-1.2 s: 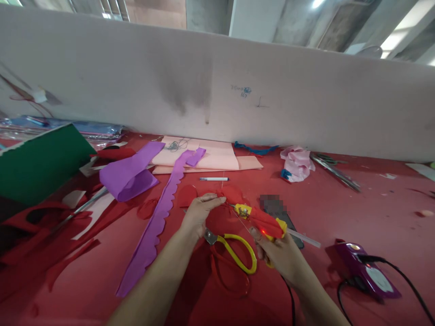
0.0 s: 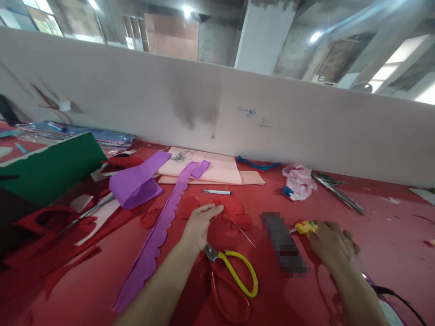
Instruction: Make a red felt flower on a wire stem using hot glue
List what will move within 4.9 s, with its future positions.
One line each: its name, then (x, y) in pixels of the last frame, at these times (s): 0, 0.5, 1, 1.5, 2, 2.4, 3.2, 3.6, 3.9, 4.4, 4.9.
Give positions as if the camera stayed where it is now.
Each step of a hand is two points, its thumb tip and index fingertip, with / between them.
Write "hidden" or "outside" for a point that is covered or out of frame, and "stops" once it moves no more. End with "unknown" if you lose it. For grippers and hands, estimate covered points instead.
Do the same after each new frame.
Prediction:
left hand: (223, 207)/(220, 208) (225, 207)/(219, 210) (228, 210)/(223, 211) (228, 210)/(223, 212) (228, 209)/(222, 212) (233, 213)/(228, 217) (231, 211)/(224, 217) (230, 211)/(223, 217) (230, 211)/(223, 218) (234, 213)/(228, 213) (234, 215)/(232, 213)
right hand: (305, 227)/(302, 225) (231, 222)/(236, 214) (233, 226)/(232, 221) (233, 222)/(232, 224) (232, 225)/(233, 220) (234, 221)/(233, 217) (234, 224)/(234, 221) (231, 223)/(231, 220) (232, 222)/(230, 220) (234, 219)/(231, 217) (235, 219)/(231, 214)

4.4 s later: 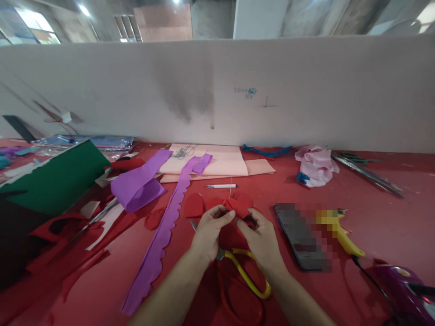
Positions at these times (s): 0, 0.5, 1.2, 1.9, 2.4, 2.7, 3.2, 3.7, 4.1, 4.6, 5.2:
left hand: (236, 211)/(231, 211) (237, 213)/(235, 210) (237, 218)/(239, 212) (236, 215)/(236, 210) (235, 212)/(233, 207) (235, 212)/(232, 209) (232, 210)/(231, 207) (234, 212)/(233, 207) (235, 212)/(236, 209) (235, 214)/(234, 208) (240, 220)/(242, 217)

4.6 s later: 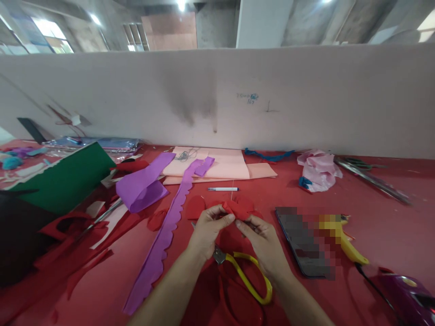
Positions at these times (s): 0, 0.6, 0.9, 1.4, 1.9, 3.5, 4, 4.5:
yellow and red hot glue gun: (339, 232) (339, 232) (339, 232) (339, 232) (339, 232) (339, 231) (386, 231) (286, 261)
left hand: (236, 217)/(235, 211) (241, 223)/(242, 220) (240, 224)/(242, 219) (237, 220)/(239, 216) (236, 220)/(240, 215) (233, 215)/(224, 214) (234, 216)/(226, 217) (236, 218)/(229, 220)
right hand: (238, 222)/(233, 216) (237, 224)/(234, 213) (238, 226)/(235, 215) (240, 223)/(235, 219) (240, 224)/(238, 216) (335, 239)/(336, 231) (363, 241)/(355, 233) (276, 268)/(272, 275)

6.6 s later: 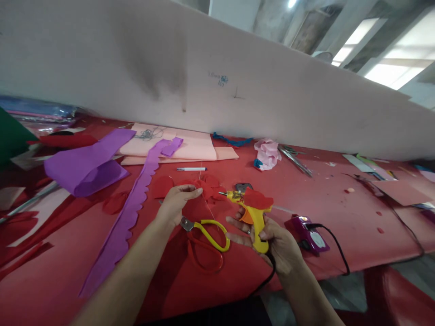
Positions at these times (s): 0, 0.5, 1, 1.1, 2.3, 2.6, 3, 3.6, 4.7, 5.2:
yellow and red hot glue gun: (256, 205) (248, 216) (240, 216) (240, 216) (241, 218) (242, 218) (243, 218) (246, 215) (242, 218) (249, 211)
right hand: (262, 239)/(252, 213) (237, 227)/(232, 228) (231, 226)/(225, 231) (230, 226)/(225, 232) (233, 229)/(234, 243) (230, 230)/(233, 243) (233, 227)/(236, 239) (235, 224)/(239, 237) (232, 228)/(233, 238) (238, 220)/(239, 230)

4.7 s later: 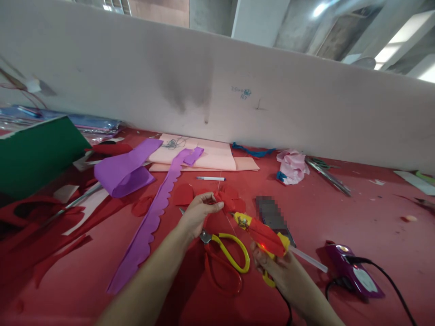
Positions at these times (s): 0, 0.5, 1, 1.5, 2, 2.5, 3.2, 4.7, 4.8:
yellow and red hot glue gun: (266, 238) (274, 231) (309, 206) (306, 213) stops
left hand: (226, 205)/(220, 203) (227, 205)/(221, 203) (225, 202)/(220, 200) (227, 205)/(221, 204) (223, 199)/(221, 195) (225, 200)/(225, 197) (230, 207)/(231, 203) (233, 211)/(234, 208) (234, 212)/(235, 209)
right hand: (255, 248)/(256, 260) (261, 239)/(262, 251) (298, 203)/(299, 202) (271, 204)/(267, 199) (227, 210)/(228, 209) (229, 211)/(230, 210) (231, 213)/(232, 214) (237, 210)/(235, 206) (237, 209)/(236, 208)

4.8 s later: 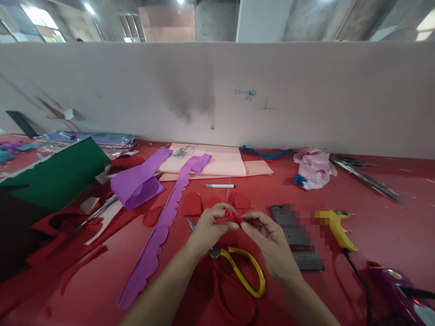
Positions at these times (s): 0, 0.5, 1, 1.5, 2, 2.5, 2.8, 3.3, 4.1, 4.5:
red felt flower on wire stem: (233, 216) (237, 213) (238, 212) (237, 211) (235, 211) (233, 208) (227, 206) (227, 207) (226, 209) (237, 222)
left hand: (241, 227)/(242, 223) (239, 225)/(241, 221) (238, 220)/(235, 220) (237, 218)/(233, 216) (237, 218)/(232, 217) (234, 216)/(229, 215) (226, 208)/(220, 210) (227, 209)/(224, 207) (231, 214)/(229, 213) (236, 220)/(235, 218)
right hand: (244, 223)/(244, 221) (246, 221)/(247, 221) (246, 217)/(247, 217) (244, 217)/(244, 216) (242, 218)/(243, 216) (242, 218)/(241, 215) (231, 225)/(234, 221) (239, 223)/(234, 222) (238, 224)/(236, 220) (237, 226)/(239, 215)

